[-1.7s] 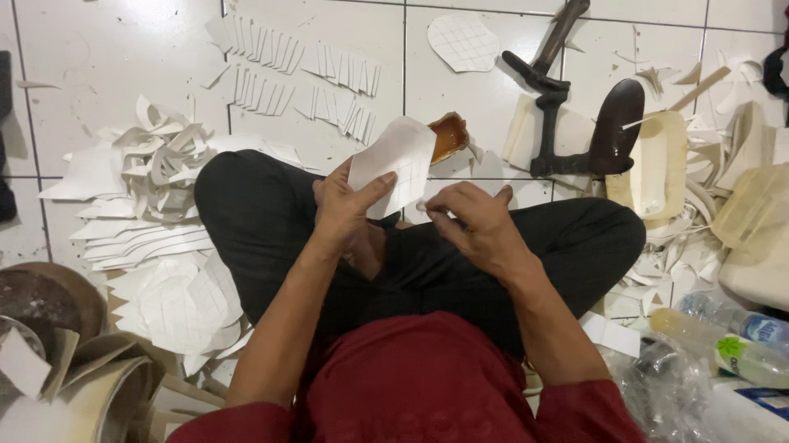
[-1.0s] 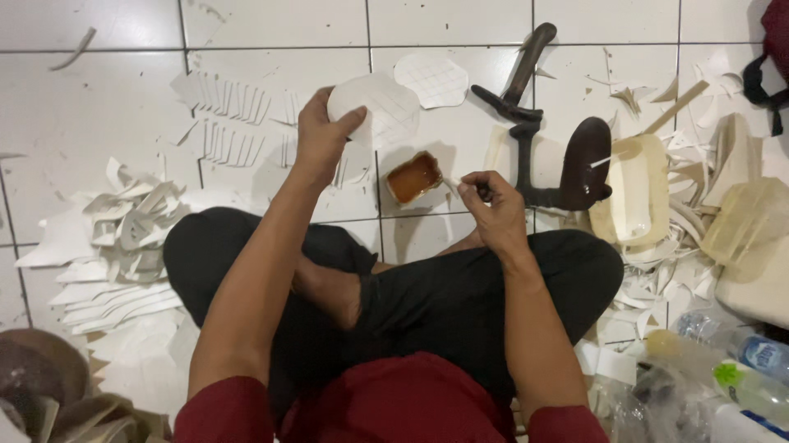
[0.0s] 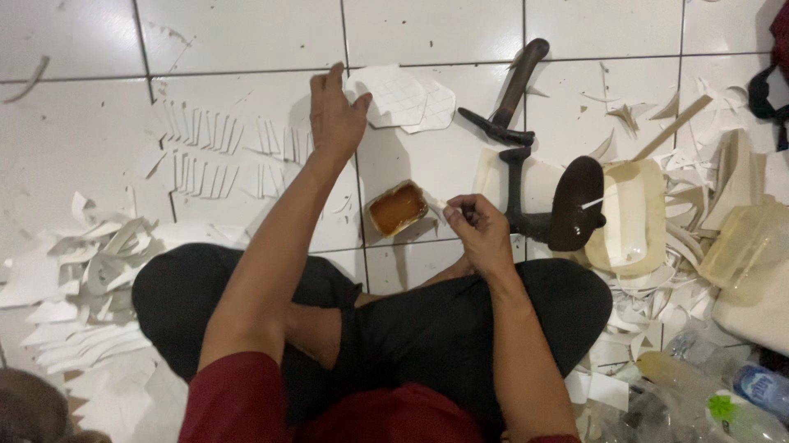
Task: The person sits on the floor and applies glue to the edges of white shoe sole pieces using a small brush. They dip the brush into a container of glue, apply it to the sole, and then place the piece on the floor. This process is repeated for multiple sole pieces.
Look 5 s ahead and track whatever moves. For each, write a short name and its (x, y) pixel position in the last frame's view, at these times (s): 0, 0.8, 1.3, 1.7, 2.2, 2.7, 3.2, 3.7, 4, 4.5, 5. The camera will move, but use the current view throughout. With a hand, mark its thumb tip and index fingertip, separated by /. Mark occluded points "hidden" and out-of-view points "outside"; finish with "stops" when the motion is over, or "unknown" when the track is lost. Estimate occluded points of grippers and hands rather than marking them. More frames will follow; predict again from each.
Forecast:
small glue brush: (441, 206) (407, 204) (410, 204) (425, 213) (412, 244) (419, 232) (420, 233) (423, 228) (412, 225) (412, 246) (389, 312)
white crosshatched sole piece: (126, 404) (126, 404) (126, 404) (126, 404) (126, 404) (143, 403) (104, 383) (185, 380) (191, 383) (232, 334) (334, 291)
left hand: (363, 94)/(338, 64) (161, 324)/(152, 311) (151, 348)/(142, 329) (148, 378)/(151, 360) (100, 424)/(79, 420) (171, 402)/(162, 407) (87, 410)/(79, 404) (209, 363)/(220, 337) (211, 385)/(147, 371) (252, 350)/(217, 325) (345, 317)/(332, 293)
right hand: (449, 210)/(449, 206) (411, 206)/(413, 201) (410, 210)/(414, 205) (425, 222)/(430, 215) (415, 246)/(420, 243) (424, 235)/(429, 230) (426, 237)/(426, 235) (425, 235)/(429, 228) (415, 229)/(419, 220) (413, 254)/(412, 243) (395, 317)/(399, 309)

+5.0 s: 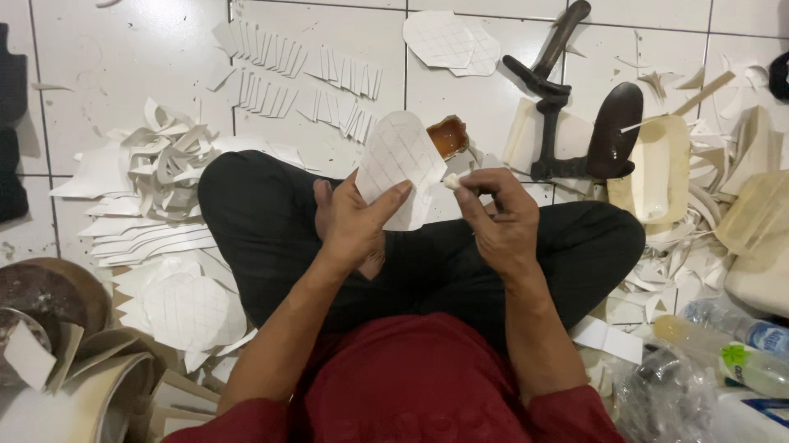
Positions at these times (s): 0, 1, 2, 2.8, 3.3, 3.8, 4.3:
small glue brush: (454, 182) (436, 206) (443, 206) (429, 204) (465, 155) (459, 140) (467, 171)
white crosshatched sole piece: (401, 169) (406, 171) (392, 157) (390, 157) (364, 161) (372, 169) (387, 165)
left hand: (411, 188)/(399, 171) (417, 180)/(407, 168) (406, 176)/(389, 161) (408, 175)/(391, 163) (370, 169)/(369, 159) (386, 178)/(370, 167) (388, 184)/(371, 168)
right hand: (459, 186)/(463, 180) (439, 211)/(442, 205) (449, 211)/(451, 203) (432, 212)/(433, 207) (463, 158)/(465, 152) (458, 160)/(459, 157) (472, 175)/(476, 171)

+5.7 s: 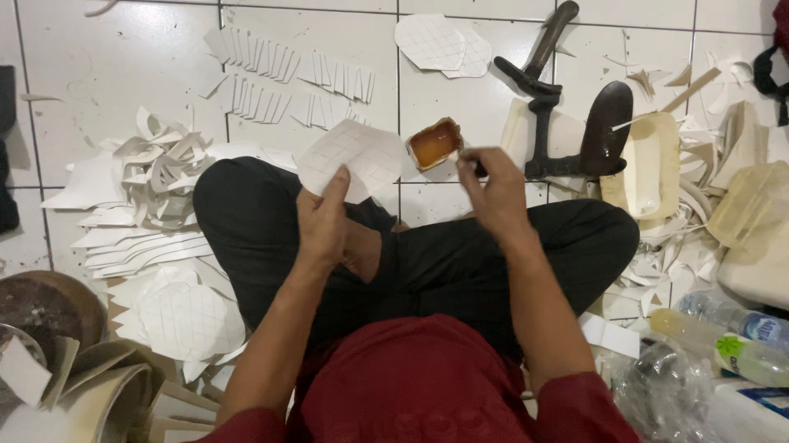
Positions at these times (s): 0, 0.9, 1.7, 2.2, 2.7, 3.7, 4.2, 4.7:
small glue brush: (459, 154) (439, 156) (431, 177) (423, 187) (437, 202) (486, 124) (485, 127) (477, 135)
white crosshatched sole piece: (351, 161) (379, 175) (387, 182) (389, 182) (376, 154) (407, 32) stops
left hand: (344, 164)/(347, 155) (379, 190)/(372, 188) (384, 195)/(378, 174) (381, 194)/(374, 175) (380, 168)/(364, 154) (390, 15)/(384, 6) (394, 19)/outside (340, 129)/(339, 121)
right hand: (459, 164)/(461, 158) (442, 163)/(443, 153) (436, 180)/(435, 178) (430, 193)/(429, 188) (439, 209)/(433, 199) (491, 127)/(488, 129) (491, 130)/(489, 131) (480, 138)/(481, 134)

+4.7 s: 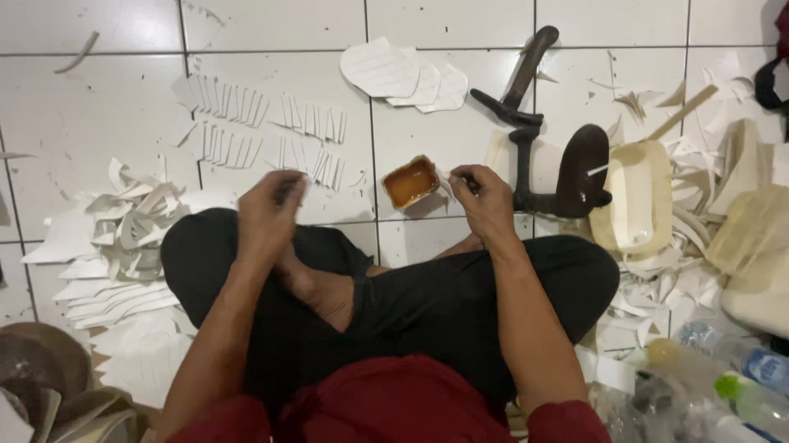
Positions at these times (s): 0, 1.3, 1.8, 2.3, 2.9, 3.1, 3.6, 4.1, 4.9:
small glue brush: (449, 176) (431, 195) (431, 207) (426, 203) (432, 243) (413, 254) (397, 270) (389, 284) (386, 286)
white crosshatched sole piece: (148, 363) (148, 363) (157, 357) (124, 320) (353, 230) (359, 237) (358, 247) (359, 245) (349, 234)
left hand: (302, 183)/(301, 174) (204, 325)/(192, 315) (195, 359)/(158, 357) (138, 348)/(100, 338) (367, 251)/(349, 222) (367, 259)/(349, 233) (367, 265)/(352, 240) (361, 264)/(349, 238) (356, 251)/(345, 232)
right hand: (451, 179)/(454, 174) (435, 199)/(438, 194) (435, 214)/(437, 205) (430, 208)/(430, 206) (437, 249)/(441, 243) (420, 257)/(424, 251) (400, 276)/(405, 271) (392, 288)/(393, 286) (393, 293)/(393, 289)

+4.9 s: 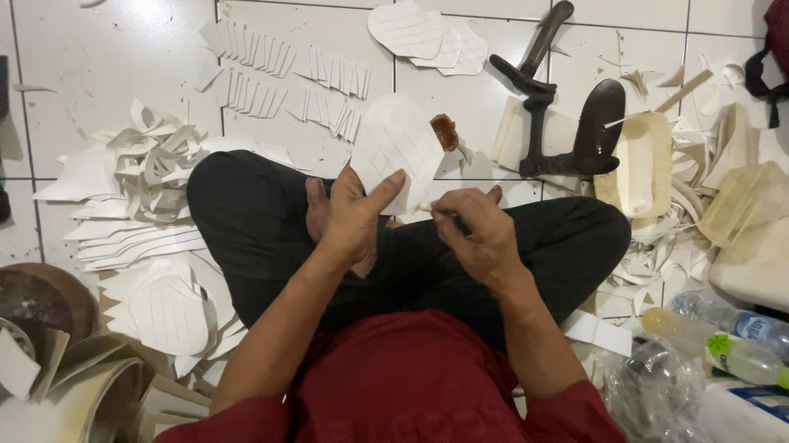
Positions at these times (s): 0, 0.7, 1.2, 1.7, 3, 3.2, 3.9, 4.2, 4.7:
small glue brush: (428, 207) (425, 194) (456, 162) (447, 142) (414, 191) (402, 205) (446, 144) (440, 156) (432, 165)
white crosshatched sole piece: (397, 153) (385, 149) (352, 141) (353, 167) (369, 162) (367, 159) (365, 167) (372, 170) (385, 175)
left hand: (405, 168)/(391, 153) (415, 179)/(394, 163) (359, 167)/(357, 159) (369, 184)/(341, 162) (381, 179)/(371, 165) (370, 175)/(360, 166) (370, 190)/(347, 174) (369, 194)/(349, 177) (368, 197)/(354, 173)
right hand: (433, 213)/(434, 209) (436, 200)/(435, 196) (457, 168)/(455, 164) (449, 151)/(452, 149) (420, 199)/(420, 195) (407, 211)/(404, 206) (448, 156)/(451, 153) (442, 164)/(442, 154) (439, 172)/(437, 168)

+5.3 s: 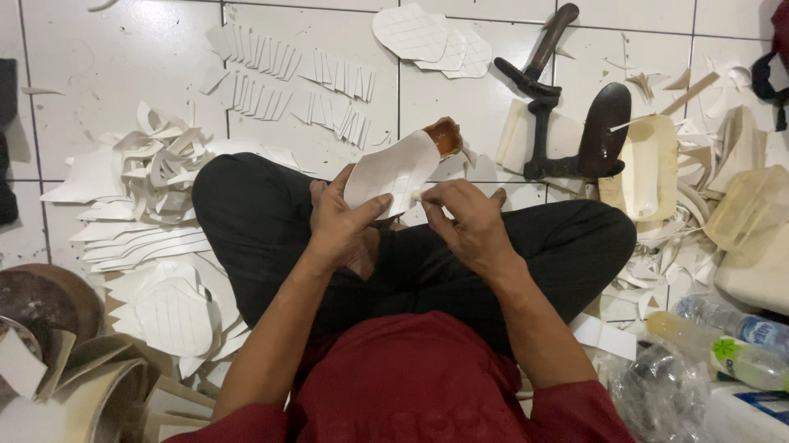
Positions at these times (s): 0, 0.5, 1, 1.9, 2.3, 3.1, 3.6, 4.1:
small glue brush: (419, 196) (413, 213) (474, 147) (481, 128) (481, 132) (473, 143) (471, 150) (470, 149)
white crosshatched sole piece: (392, 175) (379, 157) (357, 65) (387, 24) stops
left hand: (384, 201)/(364, 172) (385, 182)/(350, 152) (344, 66)/(325, 56) (365, 19)/(347, 6) (350, 76)/(343, 58) (216, 195)/(199, 181) (193, 292)/(156, 288) (178, 309)/(136, 310)
right hand: (422, 203)/(423, 197) (417, 219)/(412, 212) (482, 151)/(484, 146) (488, 131)/(485, 133) (486, 131)/(486, 131) (480, 148)/(482, 146) (477, 153)/(477, 153) (478, 153)/(475, 152)

